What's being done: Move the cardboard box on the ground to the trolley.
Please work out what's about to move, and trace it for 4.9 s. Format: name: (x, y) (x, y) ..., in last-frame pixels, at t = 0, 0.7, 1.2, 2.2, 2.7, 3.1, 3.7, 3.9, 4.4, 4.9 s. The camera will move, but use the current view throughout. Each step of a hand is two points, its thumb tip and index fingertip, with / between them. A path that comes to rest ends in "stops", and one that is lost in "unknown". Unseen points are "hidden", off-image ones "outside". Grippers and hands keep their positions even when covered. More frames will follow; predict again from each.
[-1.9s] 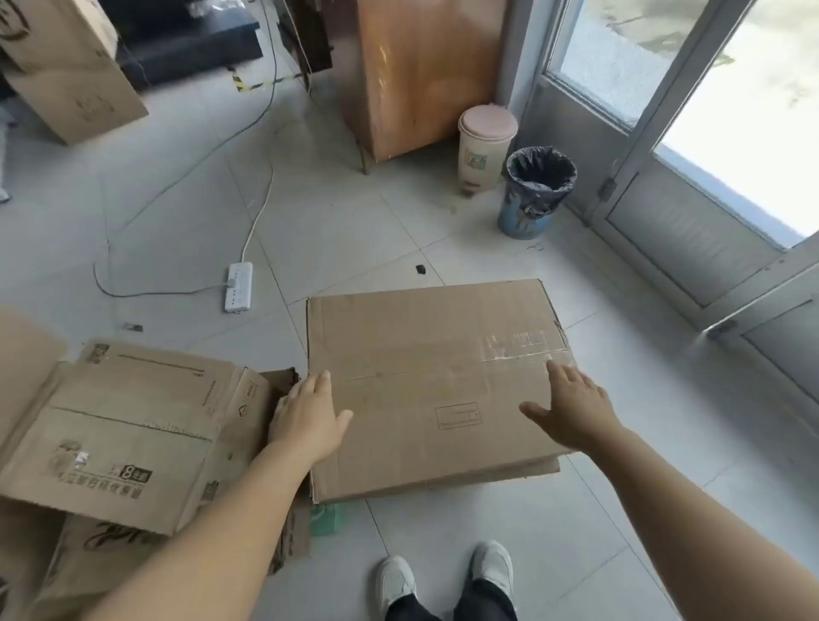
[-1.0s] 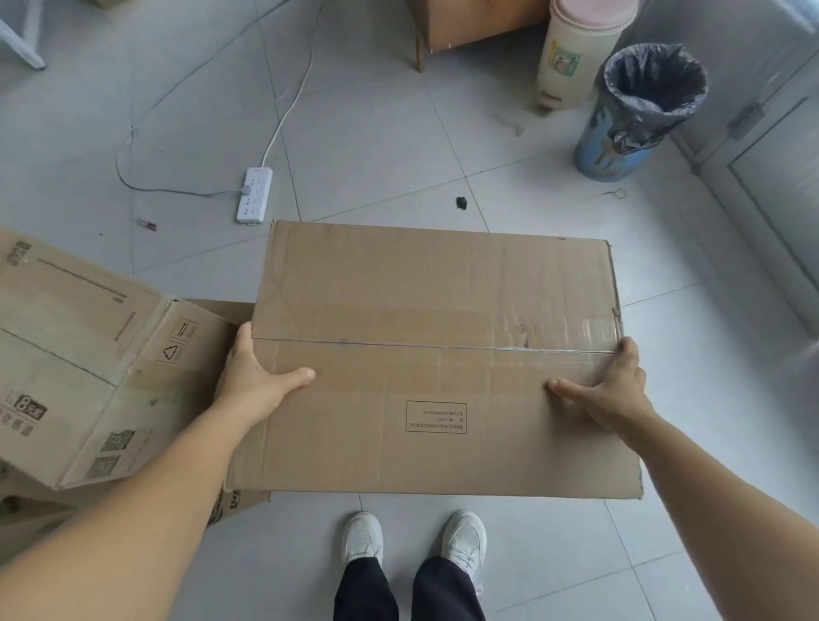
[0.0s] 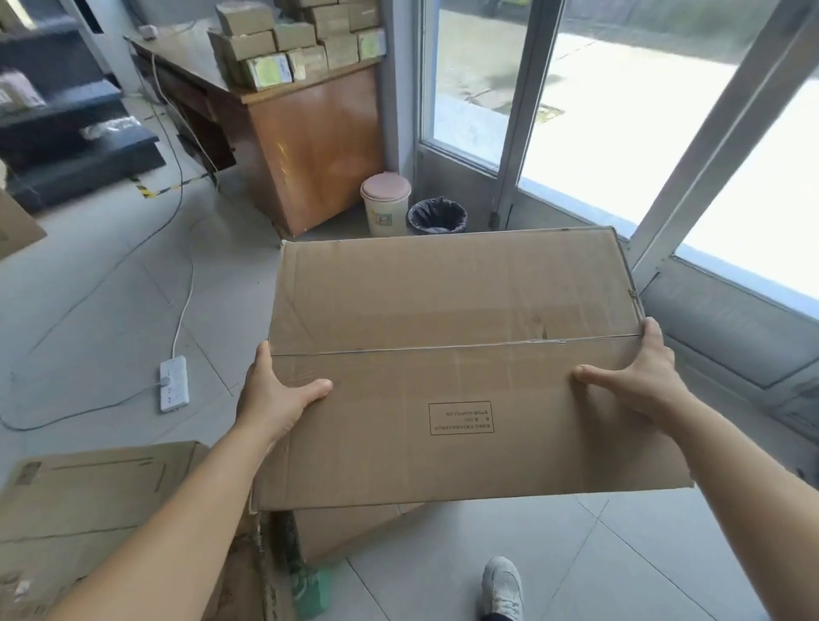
plain cardboard box with small rectangular stamp: (461, 361) outside hidden hidden hidden hidden hidden hidden hidden hidden
left hand: (329, 378)/(260, 335) (598, 411)/(517, 294) outside unknown
right hand: (573, 368)/(644, 317) outside unknown

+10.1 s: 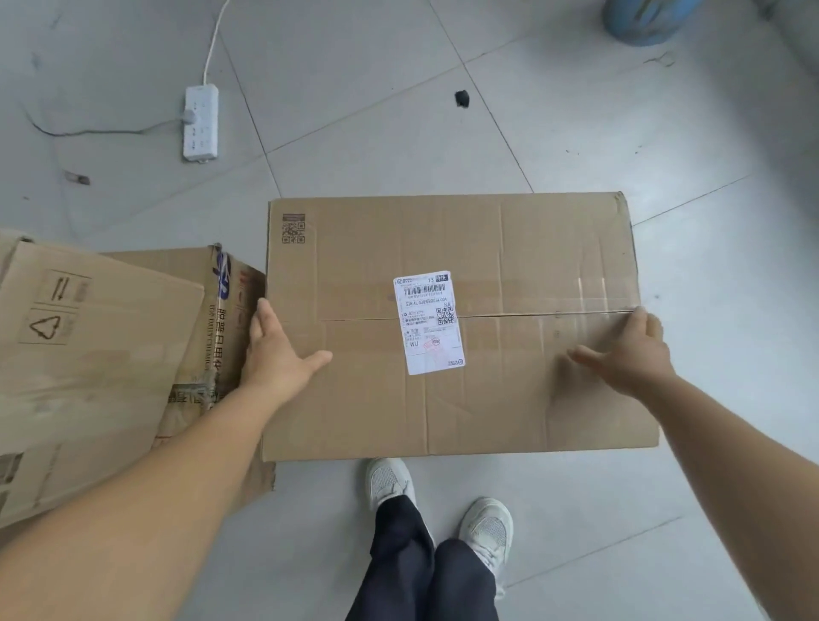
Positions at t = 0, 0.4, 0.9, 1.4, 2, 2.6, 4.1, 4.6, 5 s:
cardboard box with white shipping label and QR code: (454, 324) (457, 323) (526, 305) outside hidden hidden hidden hidden hidden
left hand: (329, 351)/(257, 296) (329, 348)/(256, 294) (331, 336)/(232, 255) (283, 227)/outside unknown
right hand: (567, 349)/(637, 313) (569, 344)/(643, 299) (696, 345)/(797, 292) outside unknown

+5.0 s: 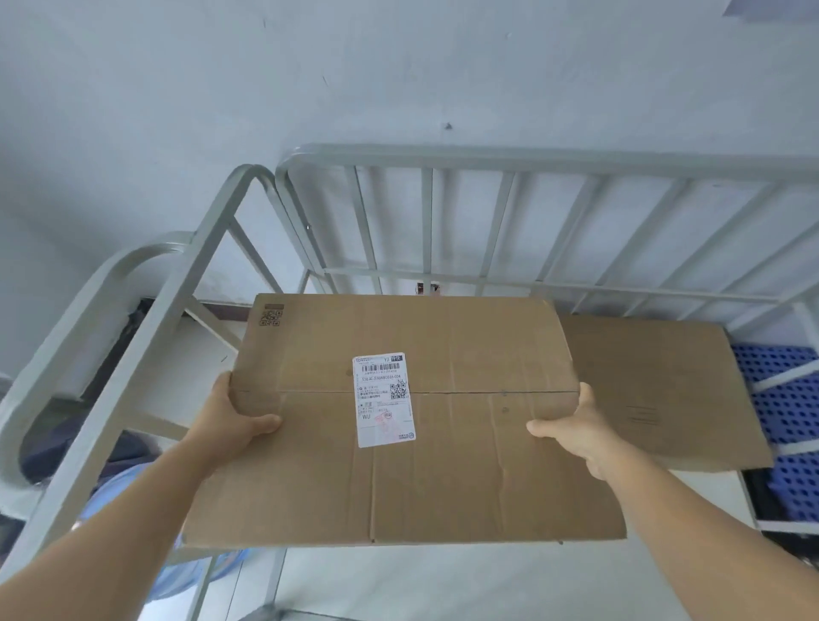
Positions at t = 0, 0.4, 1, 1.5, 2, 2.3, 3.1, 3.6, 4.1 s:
cardboard box with white shipping label and QR code: (404, 412) (409, 384) (418, 373) (422, 370) (425, 369) (421, 366) (421, 366) (421, 366) hidden
left hand: (279, 425)/(242, 382) (320, 393)/(293, 367) (341, 383)/(322, 368) (351, 378)/(332, 358) (355, 377)/(332, 354) (383, 385)/(365, 351) (516, 435)/(517, 364) outside unknown
right hand: (525, 427)/(581, 385) (500, 403)/(545, 375) (485, 388)/(525, 365) (487, 390)/(527, 370) (486, 388)/(523, 369) (473, 388)/(498, 356) (591, 465)/(647, 401) outside unknown

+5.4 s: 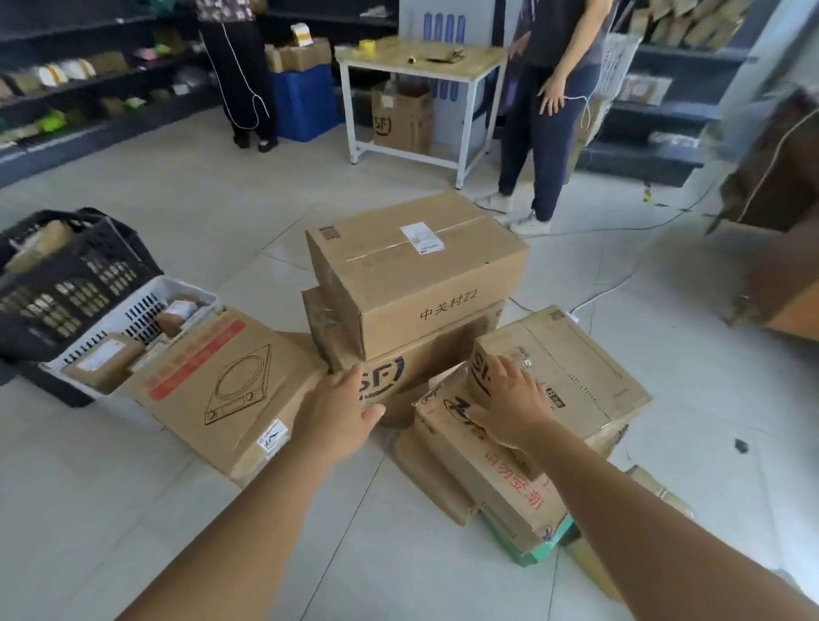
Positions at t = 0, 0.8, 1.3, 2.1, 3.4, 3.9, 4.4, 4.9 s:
cardboard box with label and 中关村22 print: (416, 262) (416, 262) (418, 264) (371, 251) hidden hidden hidden hidden
left hand: (381, 398)/(359, 355) (383, 270)/(353, 249) (370, 267)/(328, 252) (316, 267)/(265, 275) unknown
right hand: (468, 402)/(489, 350) (481, 248)/(498, 224) (474, 242)/(497, 226) (438, 222)/(461, 200) outside unknown

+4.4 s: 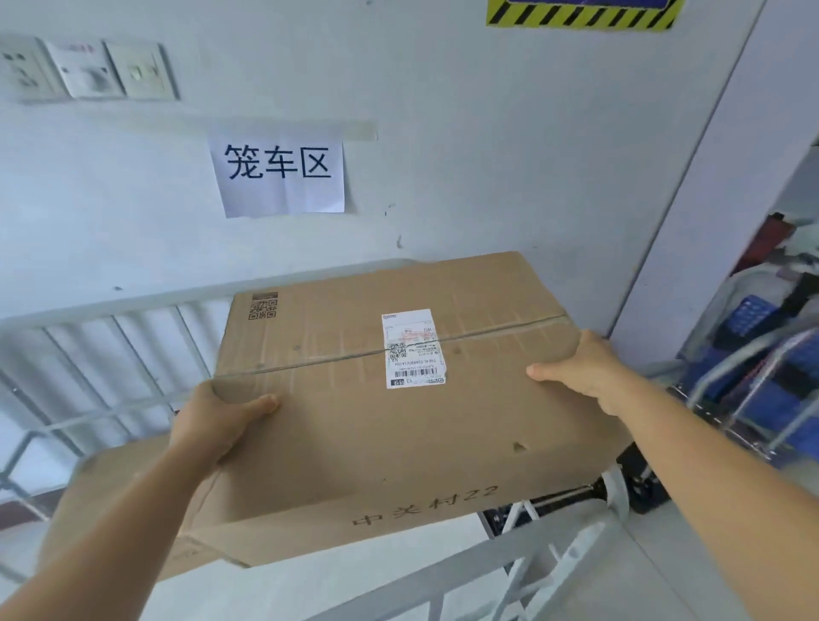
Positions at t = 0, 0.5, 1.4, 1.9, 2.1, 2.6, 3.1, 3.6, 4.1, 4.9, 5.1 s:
cardboard box with label and 中关村22 print: (407, 384) (359, 446) (382, 525) (393, 554) (397, 553) (400, 553) (400, 553) (400, 553) (400, 553) hidden hidden
left hand: (280, 399)/(243, 394) (260, 447)/(234, 462) (305, 542)/(276, 544) (320, 585)/(288, 575) (324, 585)/(294, 578) (338, 554)/(310, 527) (369, 471)/(358, 434) (450, 439)/(452, 389) outside/(715, 555) unknown
right hand: (520, 370)/(573, 343) (443, 411)/(486, 386) (450, 502)/(479, 485) (458, 531)/(488, 511) (457, 536)/(490, 516) (443, 520)/(464, 486) (431, 471)/(443, 438) (501, 454)/(536, 408) outside unknown

